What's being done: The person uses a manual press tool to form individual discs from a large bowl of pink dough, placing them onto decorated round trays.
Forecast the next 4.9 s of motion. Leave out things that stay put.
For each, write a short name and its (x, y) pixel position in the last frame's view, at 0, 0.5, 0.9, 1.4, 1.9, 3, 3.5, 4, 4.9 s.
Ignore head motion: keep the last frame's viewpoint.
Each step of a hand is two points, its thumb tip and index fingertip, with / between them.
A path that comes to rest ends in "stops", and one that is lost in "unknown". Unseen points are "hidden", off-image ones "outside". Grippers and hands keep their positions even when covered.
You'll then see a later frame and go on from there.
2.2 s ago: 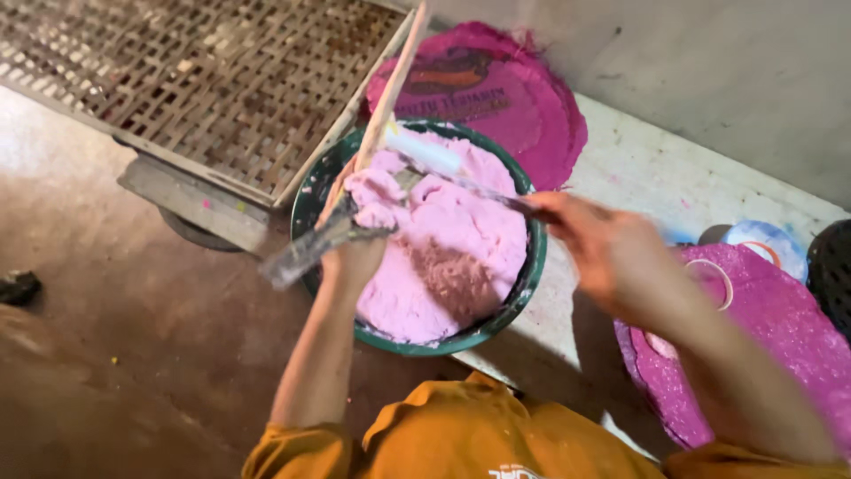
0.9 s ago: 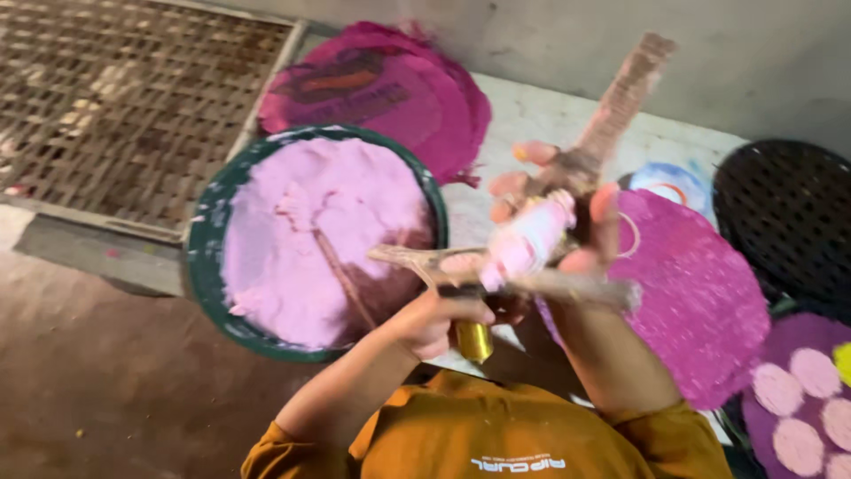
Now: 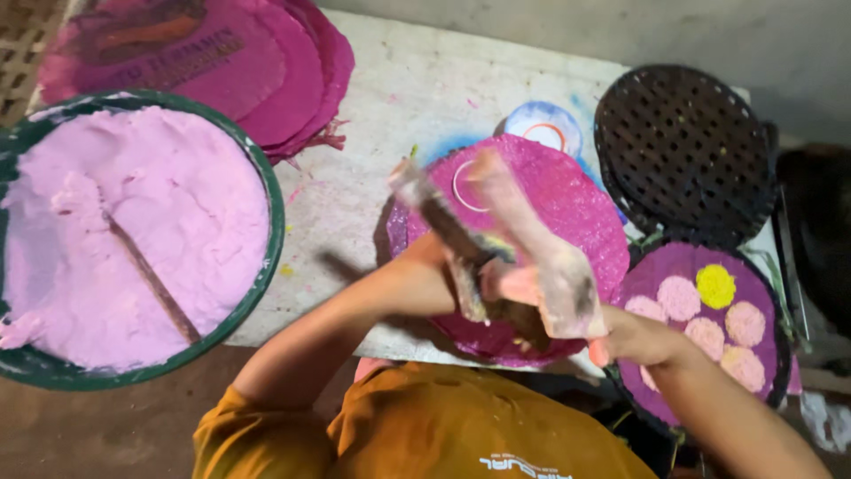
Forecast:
wooden dough press with brass barrel and plunger: (516, 277) (642, 245) (625, 235) (485, 258) (506, 200) (493, 207) (490, 181) (583, 189) (529, 216)
thin pale ring mold: (473, 186) (473, 186) (465, 215) (453, 215) (453, 215) (453, 215) (453, 215) (452, 215) (461, 218)
left hand: (492, 294)/(505, 265) (426, 230)/(410, 197) (445, 254)/(459, 236) (375, 136)/(460, 109) (407, 120)/(426, 105) (412, 121)/(432, 116) (416, 98)/(439, 93) (447, 252)/(445, 195) (461, 262)/(452, 175)
right hand: (589, 337)/(567, 262) (628, 339)/(594, 271) (609, 325)/(580, 265) (569, 280)/(505, 296) (571, 217)/(544, 269) (539, 224)/(537, 282) (536, 209)/(533, 253) (629, 247)/(567, 218) (568, 266)/(525, 251)

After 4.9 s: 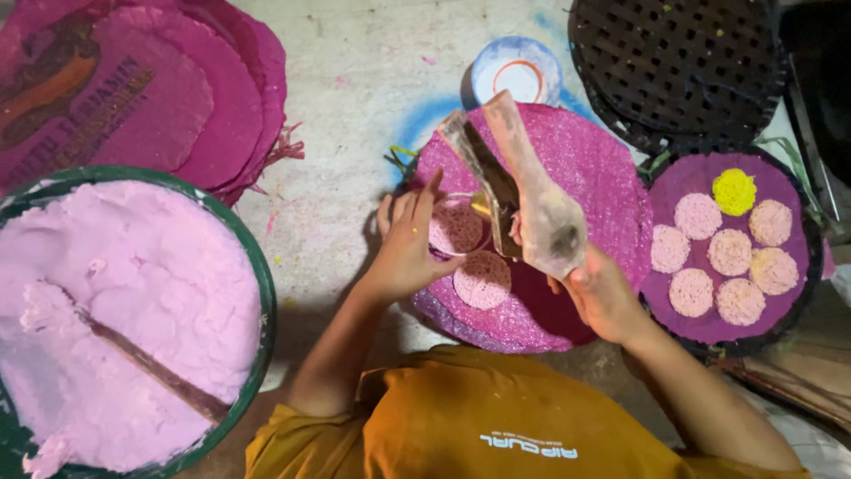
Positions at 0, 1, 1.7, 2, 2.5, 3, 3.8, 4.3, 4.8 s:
wooden dough press with brass barrel and plunger: (529, 210) (526, 138) (488, 146) (488, 122) (498, 120) (500, 111) (625, 124) (712, 163) (641, 184)
thin pale ring mold: (455, 226) (472, 168) (472, 168) (472, 168) (472, 168) (472, 168) (475, 166) (476, 163) hidden
left hand: (461, 261)/(434, 171) (389, 33)/outside (371, 83)/(398, 92) (376, 49)/(403, 63) (389, 53)/(414, 66) (398, 40)/(435, 46) (484, 197)/(500, 164) (483, 187)/(459, 119) (600, 262)/(634, 159)
right hand: (584, 270)/(530, 242) (588, 163)/(569, 214) (537, 144)/(552, 192) (536, 131)/(546, 149) (544, 127)/(560, 168) (553, 125)/(565, 155) (667, 176)/(603, 189) (729, 234)/(649, 228) (680, 288)/(685, 246)

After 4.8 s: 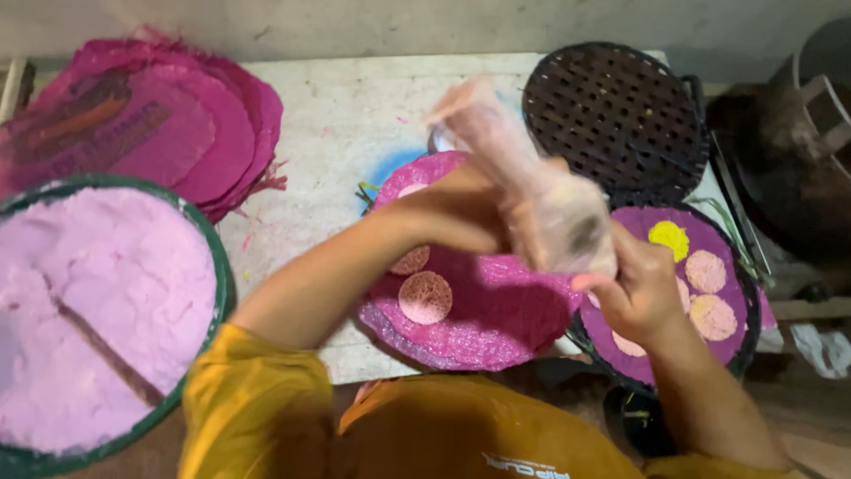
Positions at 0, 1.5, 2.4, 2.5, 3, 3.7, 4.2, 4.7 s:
wooden dough press with brass barrel and plunger: (545, 206) outside outside outside outside outside outside outside
long wooden-handled spatula: (101, 346) (100, 288) (106, 327) (55, 307) outside outside (15, 366) (23, 344)
left hand: (524, 275)/(541, 189) outside outside outside outside outside outside (18, 392)/outside
right hand: (577, 285)/(592, 259) (119, 294)/(129, 280) (111, 337)/(97, 332) (62, 320)/(58, 313) outside (19, 389)/outside (64, 370)/outside outside

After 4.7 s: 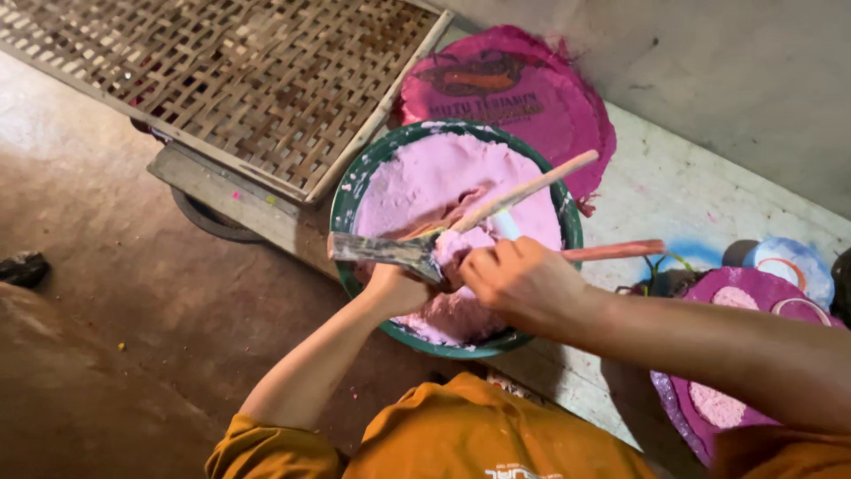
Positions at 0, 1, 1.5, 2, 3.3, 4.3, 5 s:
wooden dough press with brass barrel and plunger: (449, 237) (439, 227) (394, 165) (382, 154) (828, 444) outside (783, 376)
long wooden-handled spatula: (565, 255) (567, 260) (468, 264) (466, 264) (499, 244) stops
round tray with magenta liner: (758, 373) (758, 373) (758, 373) (758, 373) (758, 373) (759, 350) (845, 332)
left hand: (462, 269)/(464, 204) (441, 248)/(438, 202) (408, 185)/(391, 143) (391, 159)/(365, 99) (782, 474)/(796, 469) (656, 371)/(647, 326) (726, 236)/(792, 247)
right hand: (486, 279)/(485, 266) (496, 272)/(497, 264) (484, 284)/(466, 241) (475, 283)/(459, 249) outside/(838, 475) outside (844, 431)/(746, 430)

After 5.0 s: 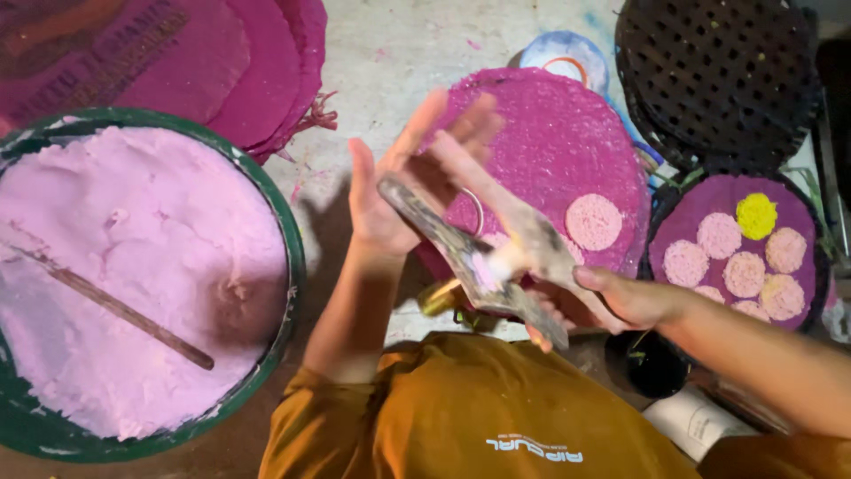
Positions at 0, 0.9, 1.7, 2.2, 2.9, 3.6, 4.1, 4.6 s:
wooden dough press with brass barrel and plunger: (503, 258) (495, 180) (478, 165) (507, 141) (633, 192) (689, 201) (675, 203) (686, 203)
thin pale ring mold: (460, 213) (460, 213) (460, 213) (460, 213) (449, 227) stops
left hand: (344, 153)/(435, 119) (362, 111)/(384, 113) (349, 87)/(379, 96) (388, 119)/(410, 98) (453, 246)/(436, 193) (439, 217)/(443, 218) (416, 260)/(434, 223) (453, 262)/(412, 178)
right hand: (587, 265)/(527, 293) (555, 195)/(569, 247) (538, 189)/(539, 226) (575, 198)/(538, 224) (696, 270)/(605, 223) (737, 284)/(633, 238) (716, 287)/(616, 240) (727, 283)/(623, 229)

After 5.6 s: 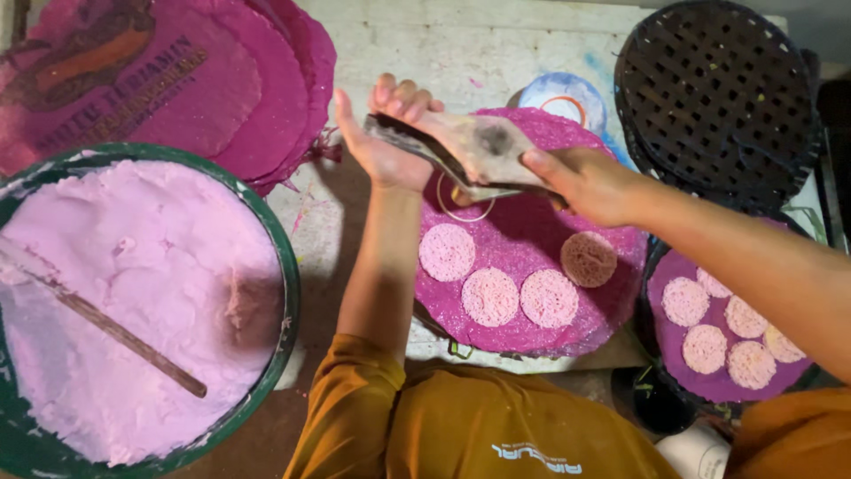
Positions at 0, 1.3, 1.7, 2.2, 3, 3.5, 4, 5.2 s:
wooden dough press with brass barrel and plunger: (472, 152) (490, 140) (505, 144) (612, 128) (526, 394) outside outside outside
long wooden-handled spatula: (109, 327) (109, 327) (109, 327) (109, 327) (109, 327) (109, 327) (109, 327) (51, 254)
thin pale ring mold: (465, 193) (465, 193) (465, 193) (469, 188) (512, 211) (512, 211) (512, 211) hidden
left hand: (334, 91)/(380, 105) (370, 74)/(407, 94) (421, 117)/(463, 135) (479, 209)/(454, 139) (557, 442)/(590, 366) outside (11, 460)/(25, 415) outside
right hand: (531, 153)/(551, 203) (534, 154)/(543, 174) (563, 165)/(567, 197) (659, 182)/(611, 213) (633, 467)/(643, 387) outside outside (103, 251)/(74, 242)

